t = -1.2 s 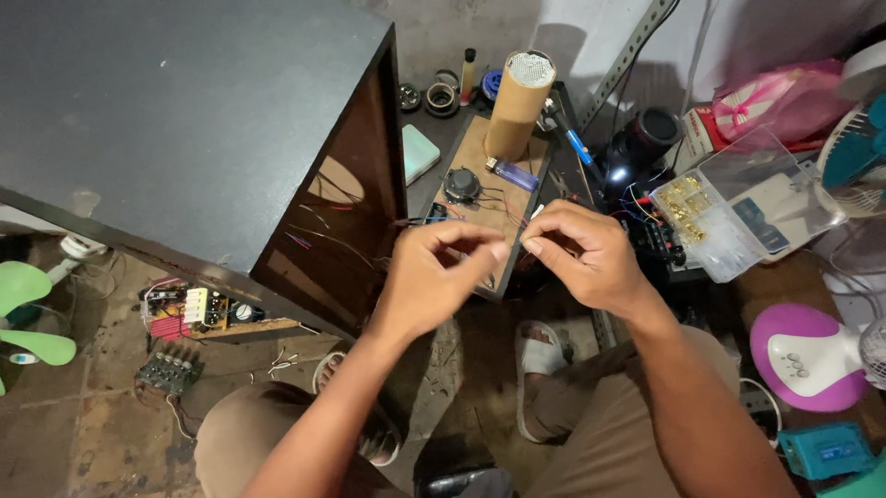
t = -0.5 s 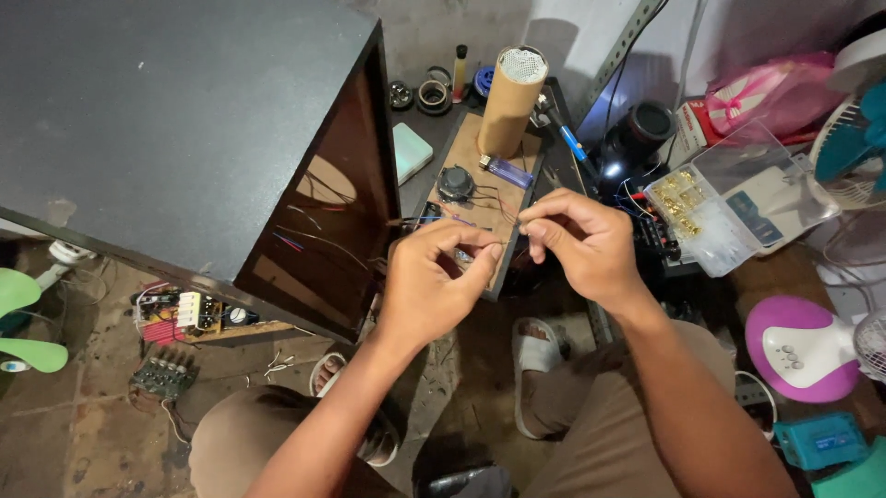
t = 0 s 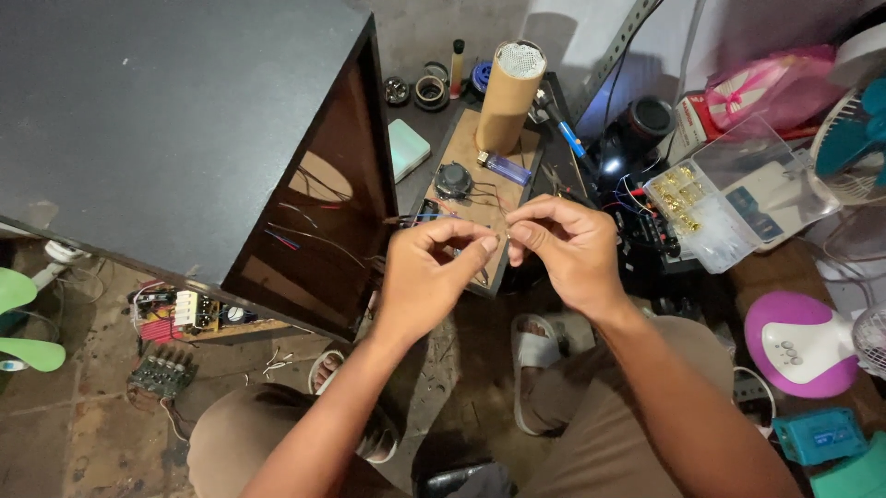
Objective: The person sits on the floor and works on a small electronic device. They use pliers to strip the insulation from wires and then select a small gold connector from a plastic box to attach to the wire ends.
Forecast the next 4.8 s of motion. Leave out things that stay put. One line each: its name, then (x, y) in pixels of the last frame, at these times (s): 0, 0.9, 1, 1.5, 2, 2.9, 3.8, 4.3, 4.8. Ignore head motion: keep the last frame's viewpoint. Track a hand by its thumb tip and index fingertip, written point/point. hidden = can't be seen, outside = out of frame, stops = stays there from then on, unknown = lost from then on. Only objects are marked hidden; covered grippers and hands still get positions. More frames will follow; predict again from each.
small gold connector: (507, 228) (500, 236) (500, 236) (496, 239) (494, 243) (489, 235) (495, 224) (501, 213) (485, 228)
thin dark wire: (493, 237) (490, 237) (490, 237) (489, 241) (487, 245) (482, 238) (483, 223) stops
left hand: (489, 242)/(495, 234) (489, 243)/(495, 234) (488, 245)/(494, 236) (488, 245)/(492, 239) (489, 249)/(493, 247) (482, 245)/(489, 237) (481, 224)/(489, 212) (476, 215)/(480, 202) (477, 218)/(480, 205)
right hand: (513, 222)/(509, 221) (507, 233)/(500, 222) (507, 232)/(500, 223) (503, 239)/(495, 232) (503, 244)/(496, 238) (496, 240)/(492, 228) (508, 231)/(499, 217) (519, 219)/(503, 203) (498, 254)/(495, 245)

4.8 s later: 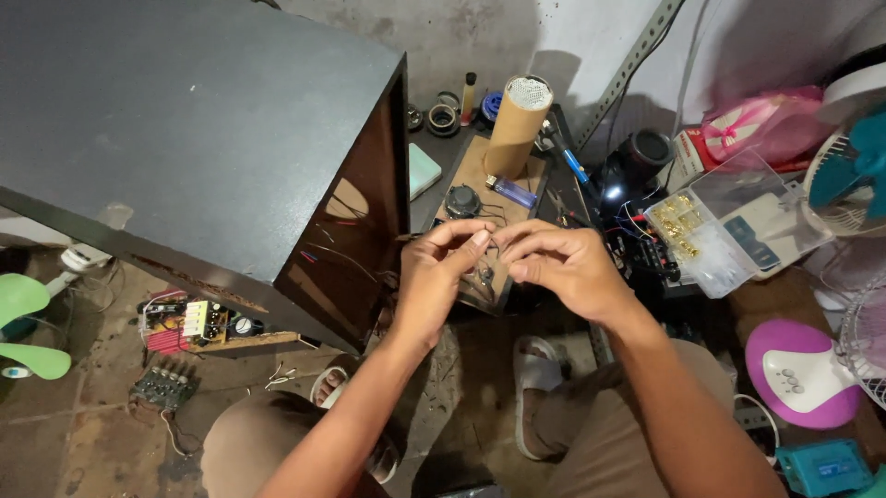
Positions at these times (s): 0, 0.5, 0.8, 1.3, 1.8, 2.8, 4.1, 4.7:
small gold connector: (496, 246) (490, 268) (491, 269) (503, 254) (504, 261) (511, 247) (504, 250) (497, 245)
thin dark wire: (489, 238) (492, 243) (478, 227) (497, 254) (494, 262) (502, 248) (497, 248) (490, 244)
left hand: (489, 236)/(491, 224) (494, 234)/(494, 222) (469, 223)/(474, 217) (505, 254)/(504, 245) (492, 263)/(500, 258) (503, 245)/(510, 241) (494, 256)/(498, 249) (488, 240)/(495, 242)
right hand: (507, 271)/(504, 262) (494, 273)/(492, 266) (494, 272)/(494, 263) (503, 256)/(504, 247) (510, 258)/(504, 249) (517, 245)/(517, 229) (506, 253)/(504, 243) (509, 243)/(503, 246)

